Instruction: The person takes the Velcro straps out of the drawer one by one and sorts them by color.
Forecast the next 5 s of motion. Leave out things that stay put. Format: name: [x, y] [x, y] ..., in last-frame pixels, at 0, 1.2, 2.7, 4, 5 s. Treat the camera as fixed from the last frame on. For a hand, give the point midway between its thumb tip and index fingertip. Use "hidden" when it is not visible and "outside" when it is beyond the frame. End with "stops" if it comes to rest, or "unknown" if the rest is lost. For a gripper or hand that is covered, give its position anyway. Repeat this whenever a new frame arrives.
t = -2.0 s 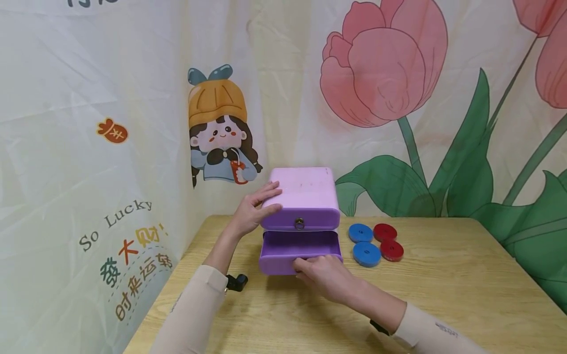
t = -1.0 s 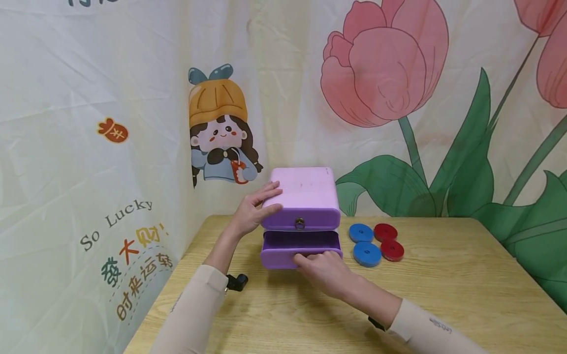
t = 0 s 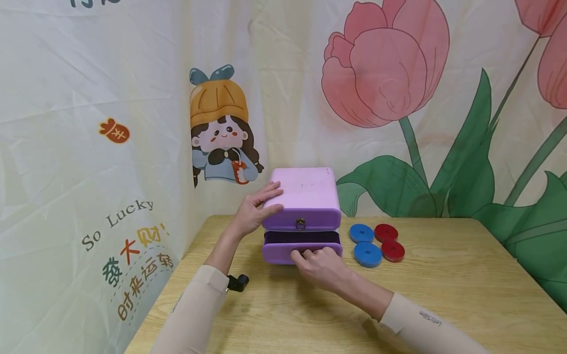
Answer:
right hand: [286, 255] [289, 244] [289, 269] stops

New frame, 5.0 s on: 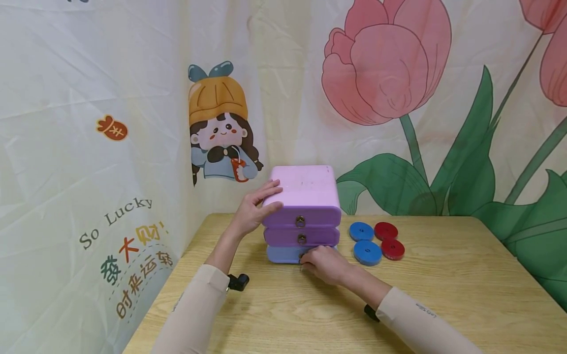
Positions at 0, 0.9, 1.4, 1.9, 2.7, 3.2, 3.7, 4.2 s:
blue drawer: [299, 255] [297, 254] [296, 255] [297, 254] [298, 258] [302, 266] [302, 271] [302, 275]
left hand: [268, 196] [268, 196] [269, 201] [269, 210] [276, 222] [269, 206] [260, 193] [262, 194]
right hand: [289, 265] [285, 254] [286, 261] [288, 262] [288, 271] [287, 287] [291, 298] [292, 309]

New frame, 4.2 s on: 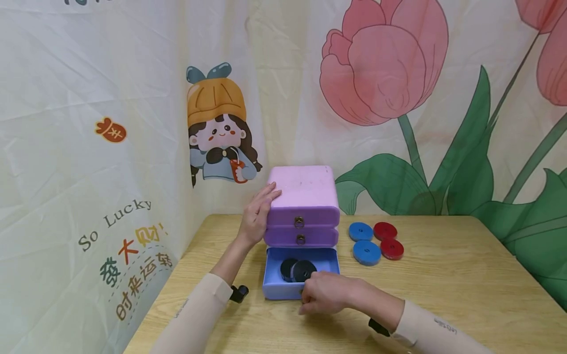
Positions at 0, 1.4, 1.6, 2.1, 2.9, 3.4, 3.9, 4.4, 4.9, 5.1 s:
black Velcro strap roll: [303, 270] [305, 271] [304, 270] [304, 269] [315, 260] [333, 256] [353, 247] [373, 231] [390, 226] [396, 224]
right hand: [291, 309] [285, 274] [286, 273] [288, 274] [298, 263] [316, 257] [335, 248] [354, 232] [370, 225] [376, 224]

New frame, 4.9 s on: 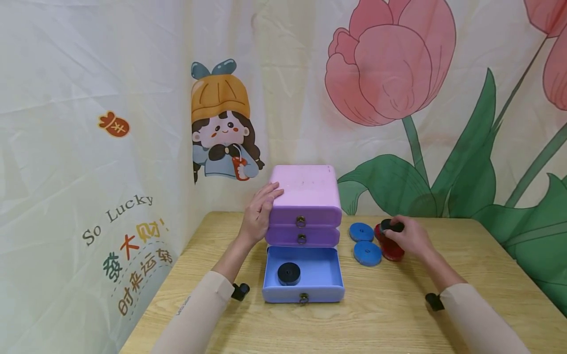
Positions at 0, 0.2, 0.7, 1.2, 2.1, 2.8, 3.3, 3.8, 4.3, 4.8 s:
black Velcro strap roll: [392, 227] [398, 225] [407, 227] [409, 231] stops
right hand: [371, 226] [377, 225] [387, 226] [390, 230] [386, 225] [352, 210] [338, 210] [320, 222] [298, 246] [283, 257]

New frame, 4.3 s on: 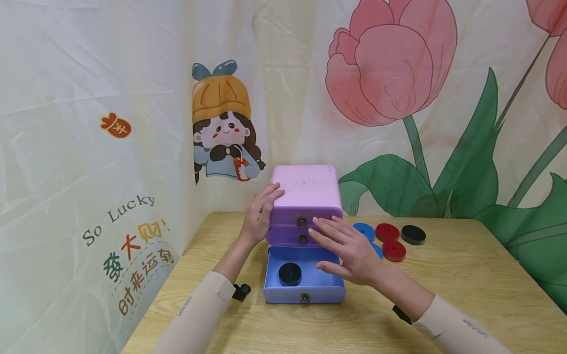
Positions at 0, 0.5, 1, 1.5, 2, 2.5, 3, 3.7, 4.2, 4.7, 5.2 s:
black Velcro strap roll: [290, 273] [290, 273] [290, 273] [290, 273] [290, 273] [292, 273] [293, 265] [306, 260] [331, 252] [355, 247] [384, 238]
right hand: [299, 247] [284, 258] [276, 261] [273, 266] [273, 272] [274, 275] [277, 268] [292, 266] [316, 258] [340, 253] [366, 244]

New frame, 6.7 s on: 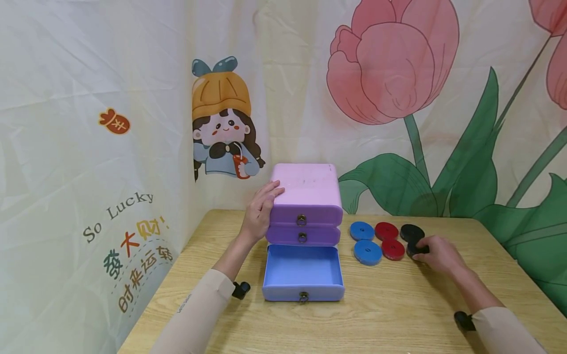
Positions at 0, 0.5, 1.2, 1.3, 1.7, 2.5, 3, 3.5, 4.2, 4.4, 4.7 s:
right hand: [397, 251] [395, 251] [371, 235] [365, 234] [344, 238] [304, 263] [290, 282] [287, 299] [288, 298] [288, 294] [288, 284]

